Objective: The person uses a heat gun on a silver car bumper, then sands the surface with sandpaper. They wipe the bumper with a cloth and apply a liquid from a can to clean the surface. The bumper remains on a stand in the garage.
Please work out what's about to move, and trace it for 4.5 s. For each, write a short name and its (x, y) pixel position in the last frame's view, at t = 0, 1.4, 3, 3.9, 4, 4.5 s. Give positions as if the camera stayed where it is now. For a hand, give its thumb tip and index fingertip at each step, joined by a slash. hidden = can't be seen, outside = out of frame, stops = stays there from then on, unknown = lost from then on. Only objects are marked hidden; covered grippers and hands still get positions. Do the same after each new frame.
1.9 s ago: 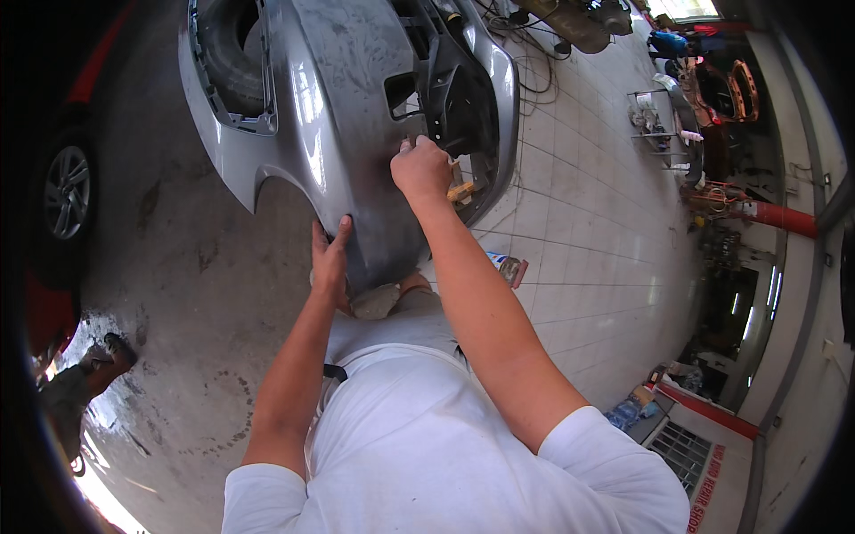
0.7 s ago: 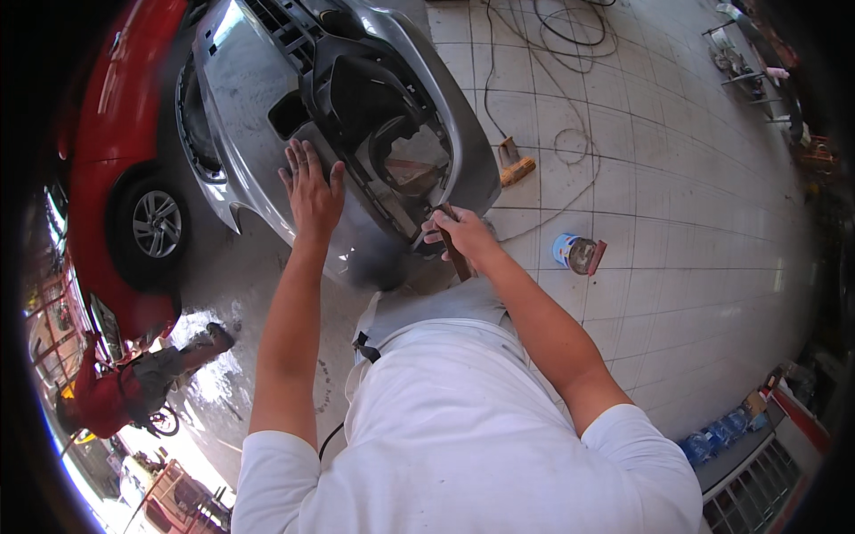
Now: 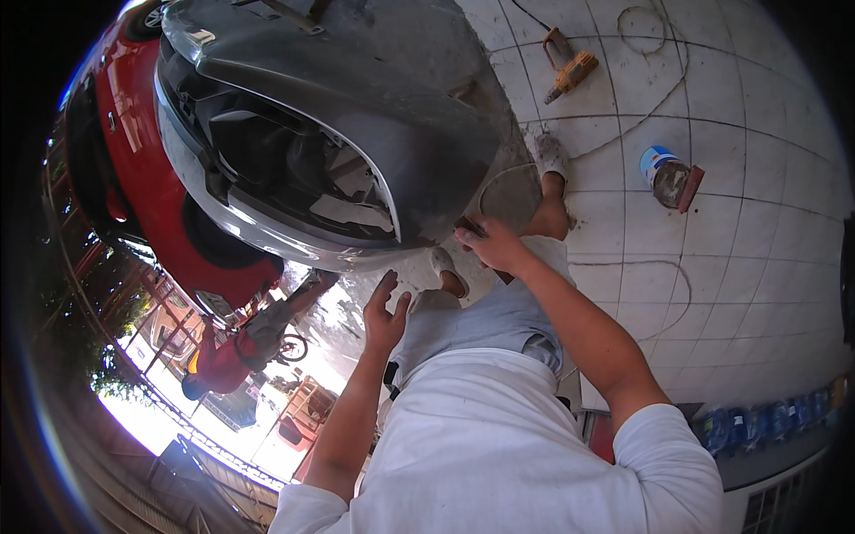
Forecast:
narrow brown sanding stick: (484, 248) (444, 288) (637, 171) (596, 301) stops
left hand: (408, 296)/(395, 275) (341, 249)/(311, 239) (269, 196)/(236, 197) (210, 145)/(207, 99) (208, 156)/(200, 111) (237, 156)/(213, 132)
right hand: (455, 230)/(458, 234) (417, 268)/(426, 257) (613, 151)/(626, 154) (581, 280)/(591, 285) stops

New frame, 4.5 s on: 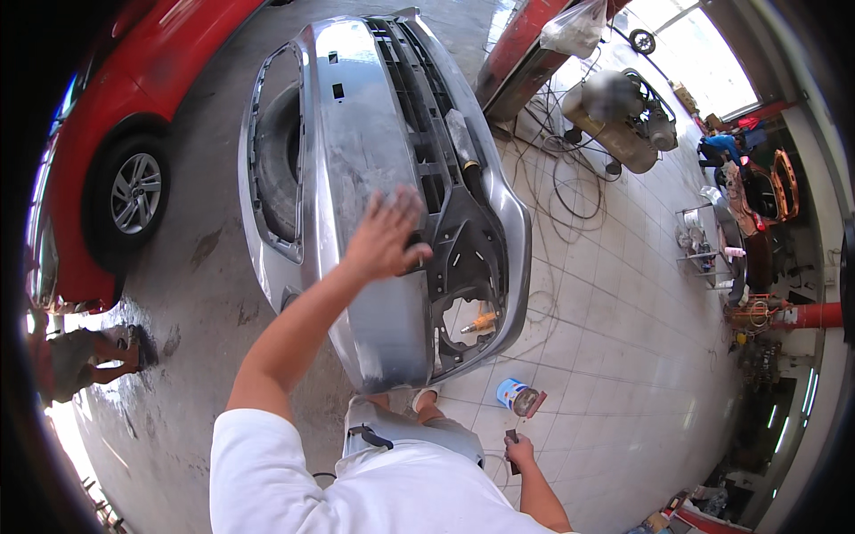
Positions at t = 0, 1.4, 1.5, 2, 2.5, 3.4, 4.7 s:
narrow brown sanding stick: (513, 451) (528, 417) (529, 415) (444, 232) (396, 176) (395, 177) (529, 365)
left hand: (423, 245)/(409, 194) (388, 222)/(352, 183) unknown
right hand: (506, 438)/(508, 441) (515, 406)/(517, 404) (518, 404)/(519, 403) (422, 251)/(432, 251) (367, 195)/(382, 202) (368, 194)/(383, 181) (521, 341)/(518, 349)

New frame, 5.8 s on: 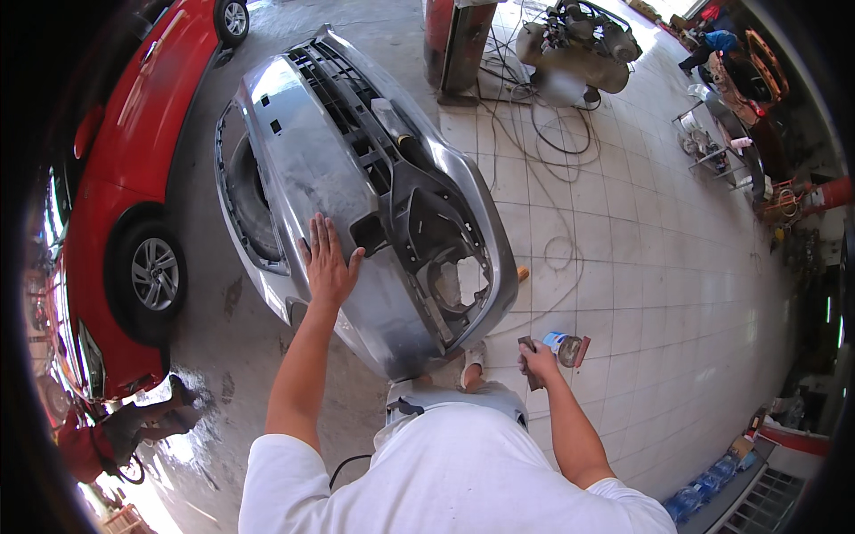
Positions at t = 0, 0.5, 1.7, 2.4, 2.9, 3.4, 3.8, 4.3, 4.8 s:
narrow brown sanding stick: (530, 363) (557, 399) (559, 355) (544, 267) (548, 215) stops
left hand: (360, 247)/(326, 217) (321, 188)/(287, 177) (312, 254)/(275, 241) unknown
right hand: (521, 347)/(521, 350) (548, 382)/(548, 385) (554, 355)/(560, 347) (543, 267)/(544, 261) (505, 309)/(506, 301) (562, 288)/(564, 281) (552, 336)/(555, 333) (556, 347)/(561, 343) (563, 399)/(565, 401)

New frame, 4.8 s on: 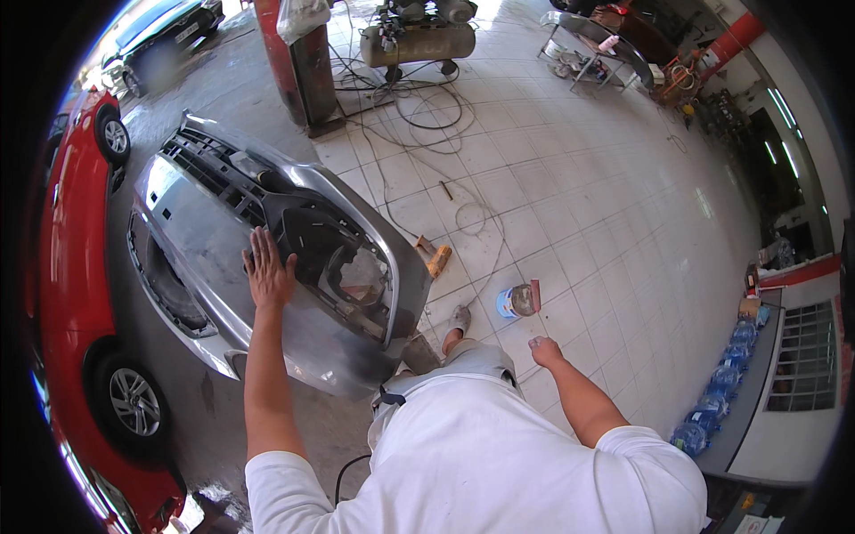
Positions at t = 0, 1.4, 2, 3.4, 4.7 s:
gray sandpaper block: (248, 166) (243, 141) (329, 334) (314, 300) (319, 304)
left hand: (291, 259)/(267, 234) (391, 479)/(386, 480) (327, 367)/(315, 338) (290, 360)/(283, 364) (300, 359)/(312, 363)
right hand: (528, 342)/(533, 343) (260, 150)/(249, 125) (336, 363)/(323, 325) (294, 286)/(302, 281) (296, 288)/(303, 279)

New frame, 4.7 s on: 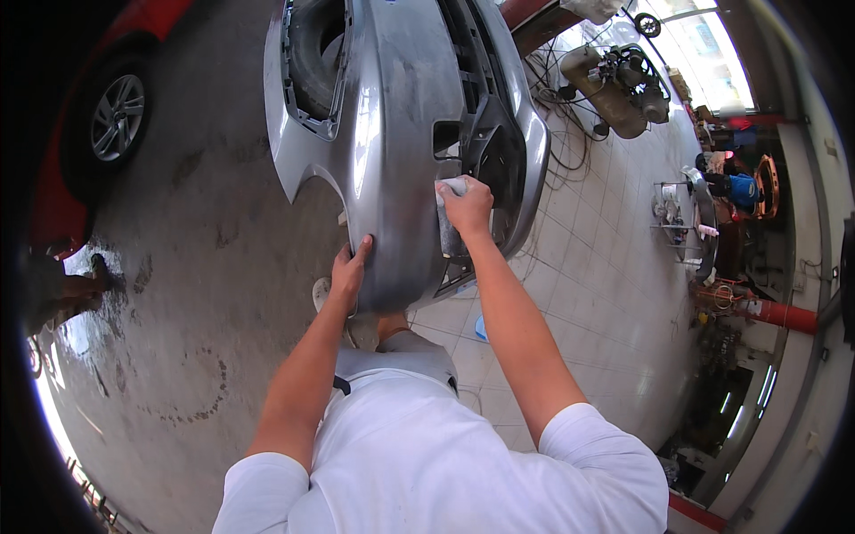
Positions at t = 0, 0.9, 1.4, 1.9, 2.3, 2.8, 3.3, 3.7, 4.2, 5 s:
gray sandpaper block: (452, 216) (468, 233) (476, 279) (460, 257) (456, 198) (462, 208) (456, 209) (445, 201) (442, 208) (436, 216)
left hand: (370, 235)/(359, 243) (365, 233)/(353, 235) (446, 207)/(448, 165) (426, 216)/(433, 181) (347, 222)/(344, 228) (355, 221)/(353, 228) (351, 228)/(354, 236) (340, 223)/(344, 227) (442, 160)/(451, 138) (416, 164)/(413, 143)
right hand: (440, 181)/(450, 181) (456, 208)/(476, 179) (477, 254)/(475, 248) (467, 241)/(470, 227) (445, 200)/(465, 180) (444, 179)/(491, 169) (441, 182)/(491, 180) (431, 178)/(481, 168) (429, 184)/(469, 186) (447, 197)/(435, 200)

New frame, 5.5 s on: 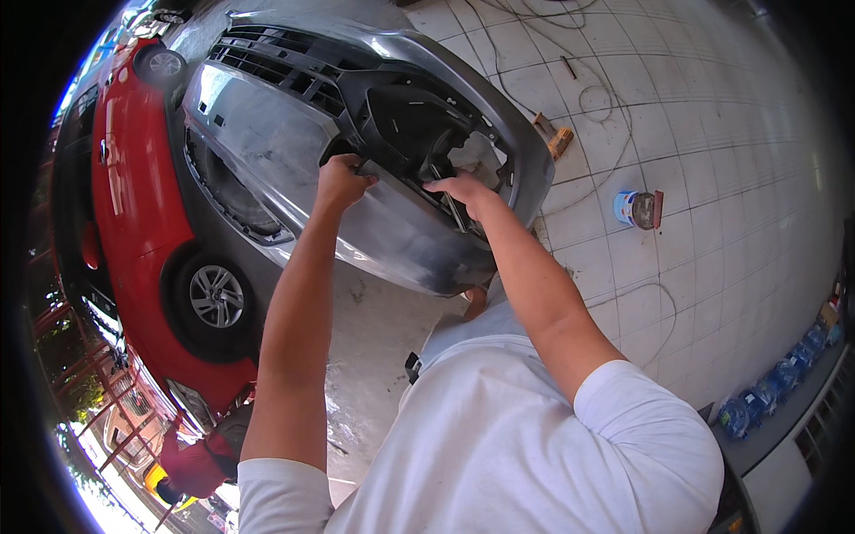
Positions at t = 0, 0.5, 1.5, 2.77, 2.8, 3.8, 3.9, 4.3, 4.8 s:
gray sandpaper block: (448, 196) (454, 190) (398, 199) (405, 191) (395, 182) (380, 175) (405, 201) (380, 173) (417, 193)
left hand: (374, 181)/(359, 161) (377, 176)/(371, 162) (359, 259)/(381, 248) (368, 261)/(389, 259) stops
right hand: (422, 188)/(435, 177) (435, 198)/(449, 172) (393, 213)/(386, 182) (398, 205)/(390, 176) (397, 202)/(389, 172) (384, 198)/(367, 169) (399, 212)/(382, 186) (384, 198)/(370, 170) (402, 204)/(403, 173)

